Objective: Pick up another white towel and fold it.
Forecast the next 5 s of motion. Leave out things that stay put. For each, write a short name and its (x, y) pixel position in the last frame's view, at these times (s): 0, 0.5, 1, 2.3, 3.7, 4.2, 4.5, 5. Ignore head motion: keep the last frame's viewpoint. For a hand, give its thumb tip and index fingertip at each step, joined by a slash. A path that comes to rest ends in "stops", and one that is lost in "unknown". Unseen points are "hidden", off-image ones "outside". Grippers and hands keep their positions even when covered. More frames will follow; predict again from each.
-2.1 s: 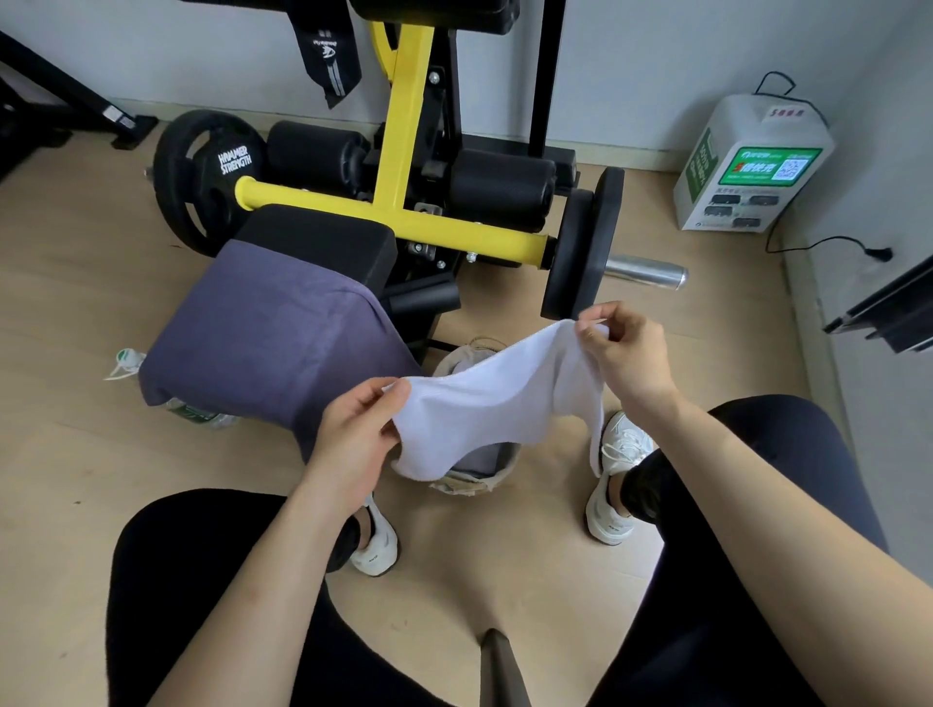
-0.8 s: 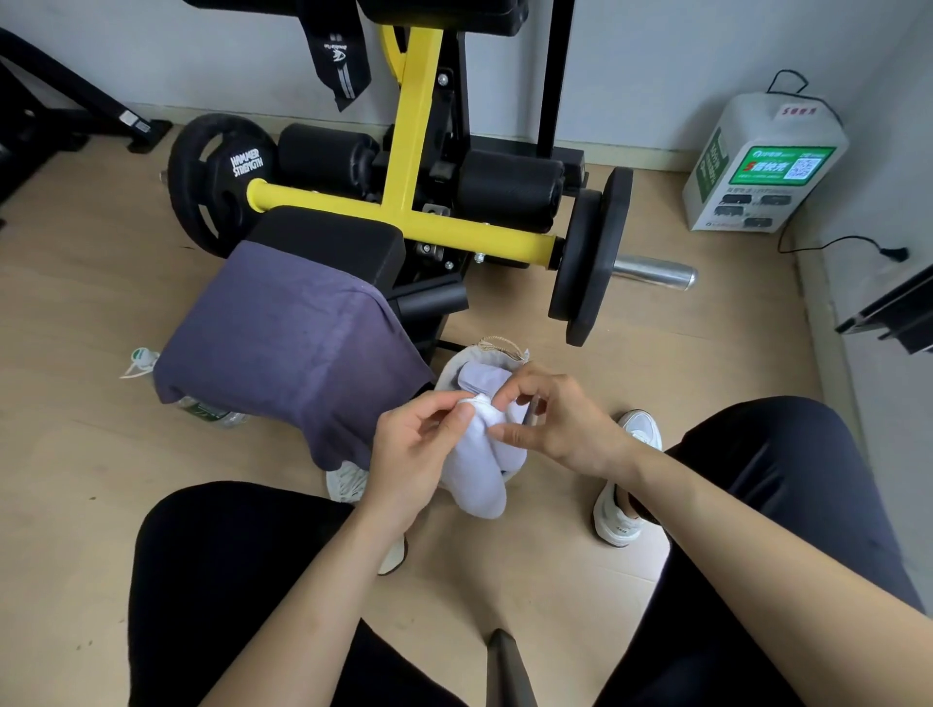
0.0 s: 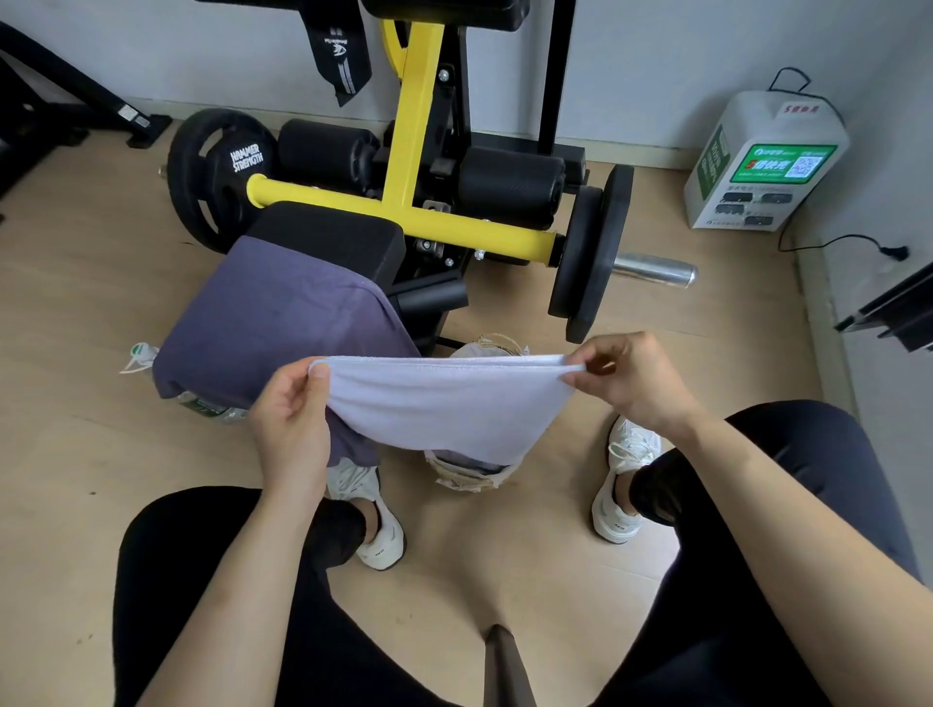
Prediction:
white towel: (452, 404) (478, 388) (491, 410) (483, 411) (533, 374) (508, 382) (493, 412) (490, 424)
left hand: (316, 365)/(326, 362) (353, 378)/(359, 372) (420, 386)/(421, 382) (435, 416)/(437, 394) (440, 445)/(432, 450) (411, 395)/(411, 389) (441, 398)/(439, 397) (468, 406)/(476, 392)
right hand: (568, 376)/(569, 375) (592, 330)/(599, 337) (539, 355)/(547, 365) (518, 386)/(520, 381) (603, 299)/(599, 296) (610, 322)/(610, 318) (532, 373)/(532, 370) (472, 421)/(493, 395)

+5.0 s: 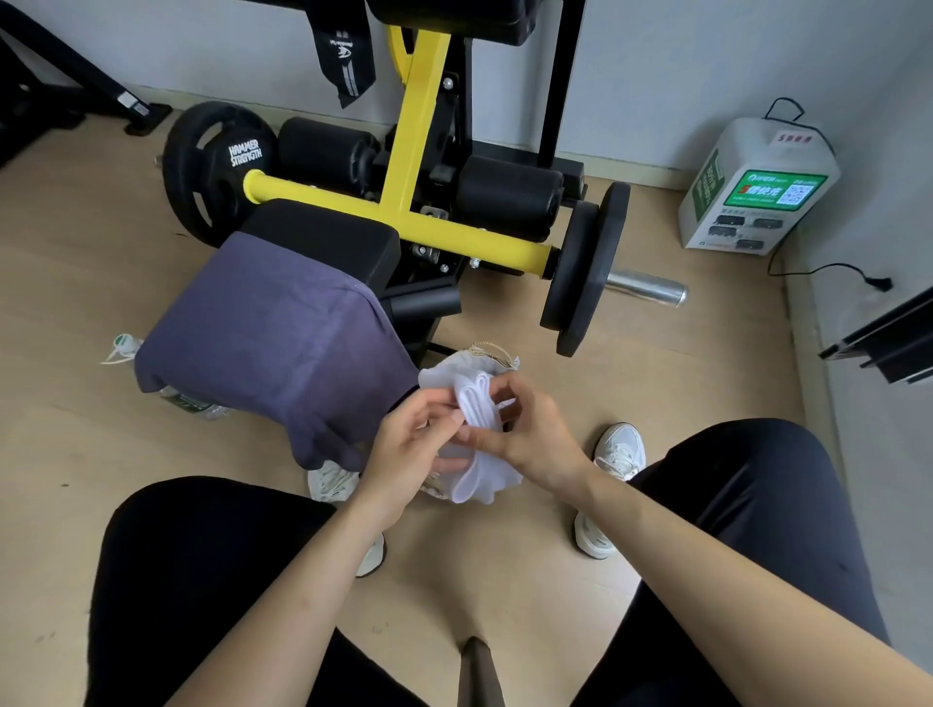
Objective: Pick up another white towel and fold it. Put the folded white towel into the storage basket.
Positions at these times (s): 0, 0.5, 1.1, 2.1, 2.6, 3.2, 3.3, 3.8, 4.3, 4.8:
white towel: (475, 434) (473, 410) (467, 412) (463, 422) (467, 406) (458, 439) (458, 426) (451, 439) (451, 471) (464, 463)
left hand: (454, 416)/(463, 402) (422, 393)/(414, 367) (444, 418)/(411, 360) (446, 424)/(448, 392) (455, 413)/(441, 358) (439, 412)/(422, 400) (436, 399)/(435, 398) (434, 426)/(421, 428) (427, 450)/(422, 441) (428, 432)/(415, 409)
right hand: (457, 431)/(480, 405) (511, 373)/(506, 362) (497, 415)/(488, 372) (453, 447)/(468, 383) (492, 408)/(478, 367) (485, 461)/(454, 413) (486, 440)/(449, 404) (481, 441)/(449, 422) (483, 476)/(457, 445) (480, 441)/(470, 414)

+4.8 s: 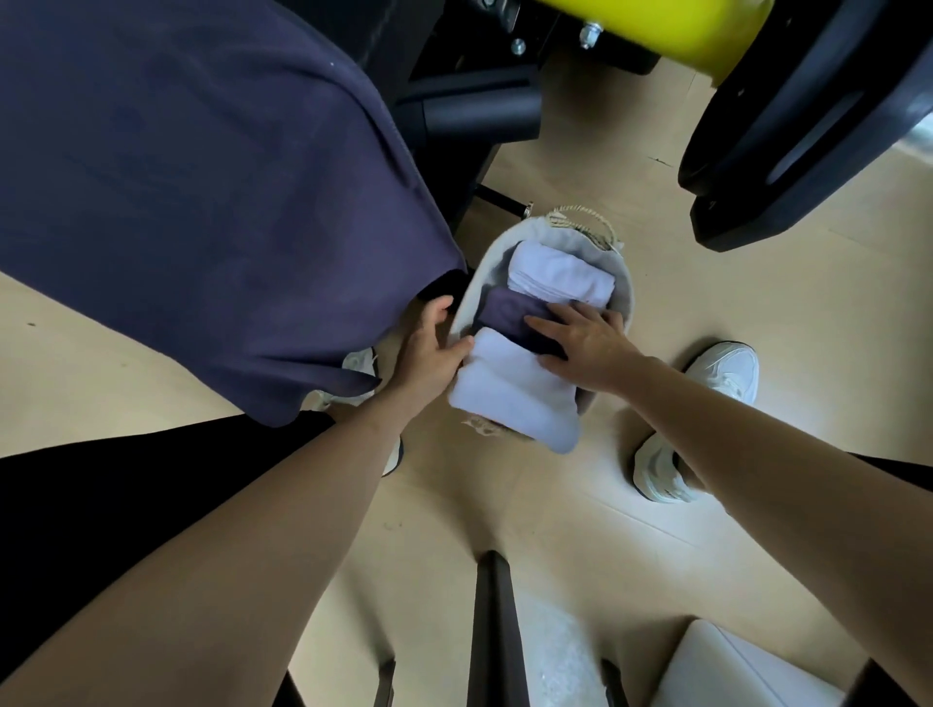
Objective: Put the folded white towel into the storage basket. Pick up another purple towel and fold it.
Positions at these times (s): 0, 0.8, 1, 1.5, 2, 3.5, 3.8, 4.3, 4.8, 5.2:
white towel: (513, 389) (511, 370) (512, 360) (507, 343) (516, 344) (514, 351) stops
purple towel: (219, 189) (219, 189) (219, 189) (219, 189) (219, 189) (191, 155) (174, 170) (520, 362) (530, 440) (552, 407)
left hand: (467, 340)/(450, 300) (456, 336)/(458, 322) (452, 340)/(457, 324) (449, 335)/(458, 319) (448, 337)/(452, 318) (267, 272)/(245, 212) (288, 293)/(290, 255) (441, 402)/(389, 380) (303, 378)/(272, 407) (340, 394)/(322, 407)
right hand: (540, 358)/(530, 314) (530, 378)/(515, 335) (534, 354)/(522, 326) (509, 367)/(506, 317) (534, 353)/(544, 296) (368, 186)/(388, 126) (400, 130)/(375, 129) (865, 419)/(752, 389) (797, 521)/(822, 541) (907, 441)/(891, 465)

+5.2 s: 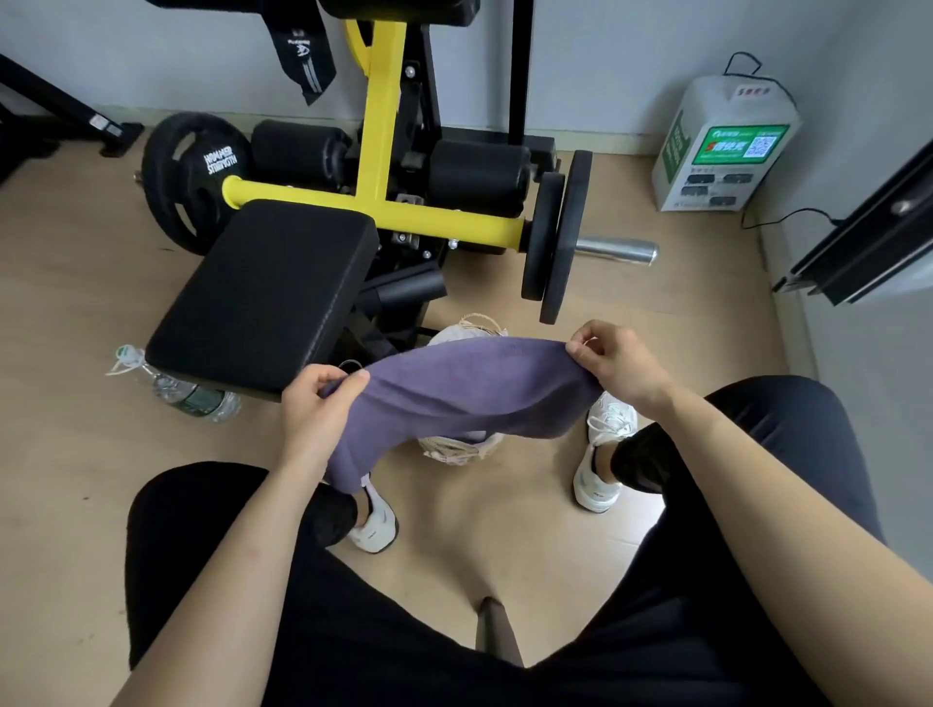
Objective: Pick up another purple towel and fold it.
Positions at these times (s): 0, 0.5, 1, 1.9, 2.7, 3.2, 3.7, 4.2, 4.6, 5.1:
purple towel: (459, 394) (473, 441) (484, 413) (436, 448) (462, 428) (462, 420) (446, 392) (471, 363) (457, 384) (471, 372)
left hand: (355, 372)/(348, 385) (459, 390)/(464, 394) (421, 429)/(418, 432) (438, 396)/(444, 381) (448, 385)/(457, 369) (390, 369)/(399, 361) (329, 354)/(334, 343) (337, 355)/(347, 350) (348, 361)/(352, 352) (347, 356)/(354, 350)
right hand: (571, 344)/(574, 356) (469, 411)/(459, 401) (528, 339)/(529, 346) (471, 388)/(468, 384) (461, 376)/(470, 385) (522, 413)/(516, 406) (539, 361)/(536, 354) (569, 315)/(559, 309) (567, 326)/(570, 308) (574, 325)/(581, 324)

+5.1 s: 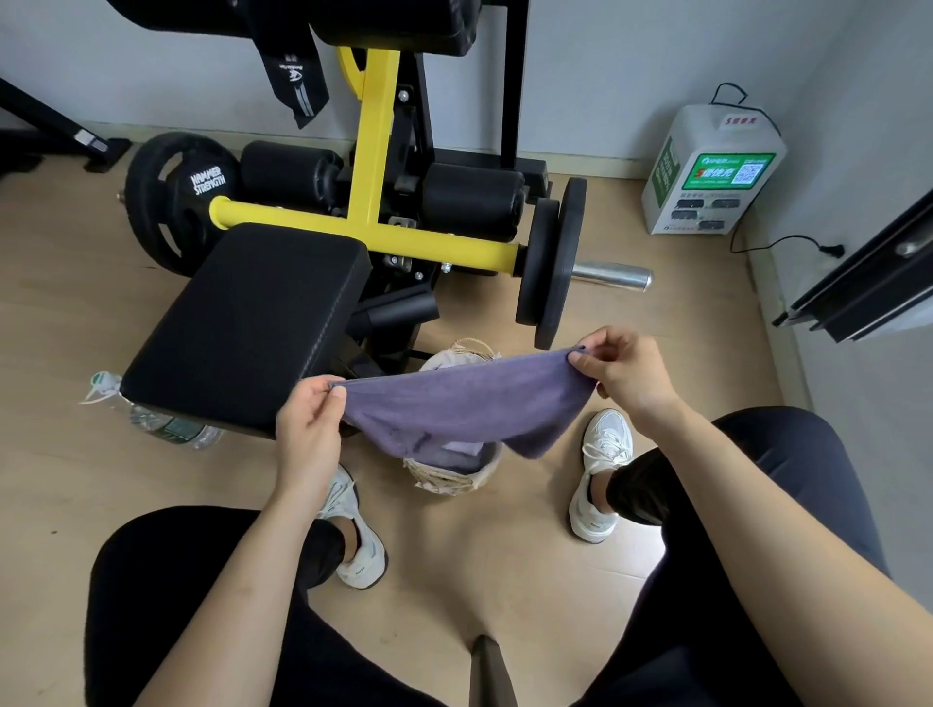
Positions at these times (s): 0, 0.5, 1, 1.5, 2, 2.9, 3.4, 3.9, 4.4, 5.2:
purple towel: (466, 404) (463, 395) (476, 437) (464, 444) (491, 445) (460, 463) (496, 411) (524, 384) (501, 399) (459, 432)
left hand: (337, 392)/(345, 385) (344, 393)/(349, 385) (423, 412)/(429, 406) (452, 426)/(467, 413) (455, 466)/(442, 386) (454, 428)/(451, 417) (459, 457)/(452, 450) (423, 446)/(428, 445) (406, 402)/(415, 404) (436, 401)/(450, 402)
right hand: (574, 359)/(581, 359) (573, 353)/(580, 355) (499, 391)/(500, 393) (460, 430)/(475, 415) (508, 414)/(507, 404) (469, 442)/(469, 423) (518, 346)/(514, 342) (608, 308)/(606, 306) (591, 337)/(594, 332) (448, 438)/(465, 406)

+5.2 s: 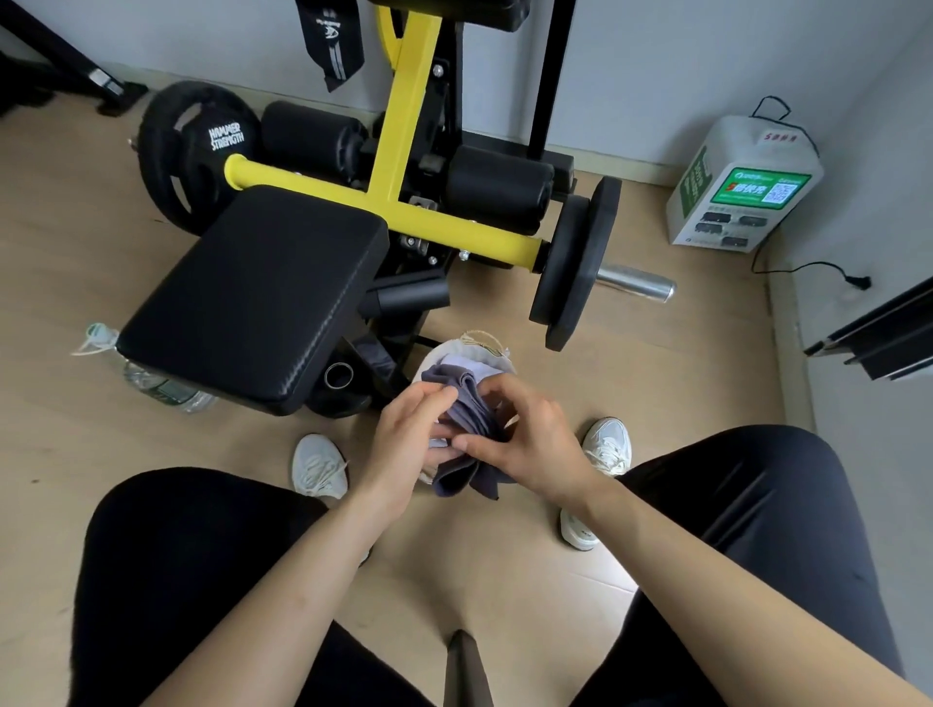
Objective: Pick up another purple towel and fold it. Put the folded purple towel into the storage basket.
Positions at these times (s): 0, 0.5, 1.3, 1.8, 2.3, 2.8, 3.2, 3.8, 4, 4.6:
purple towel: (469, 430) (496, 411) (496, 385) (489, 376) (497, 380) (482, 386) (477, 382) (465, 458) (454, 432) (473, 372)
left hand: (448, 395)/(462, 397) (441, 400)/(419, 364) (463, 413)/(449, 378) (467, 431)/(451, 349) (445, 420)/(445, 349) (453, 423)/(444, 366) (468, 432)/(455, 352) (443, 420)/(431, 390) (429, 401)/(419, 387) (449, 359)/(432, 363)
right hand: (458, 435)/(478, 404) (529, 383)/(530, 361) (555, 362)/(549, 355) (535, 401)/(544, 328) (543, 402)/(545, 333) (527, 418)/(519, 341) (467, 425)/(484, 355) (484, 468)/(473, 416) (488, 467)/(464, 409) (516, 378)/(489, 364)

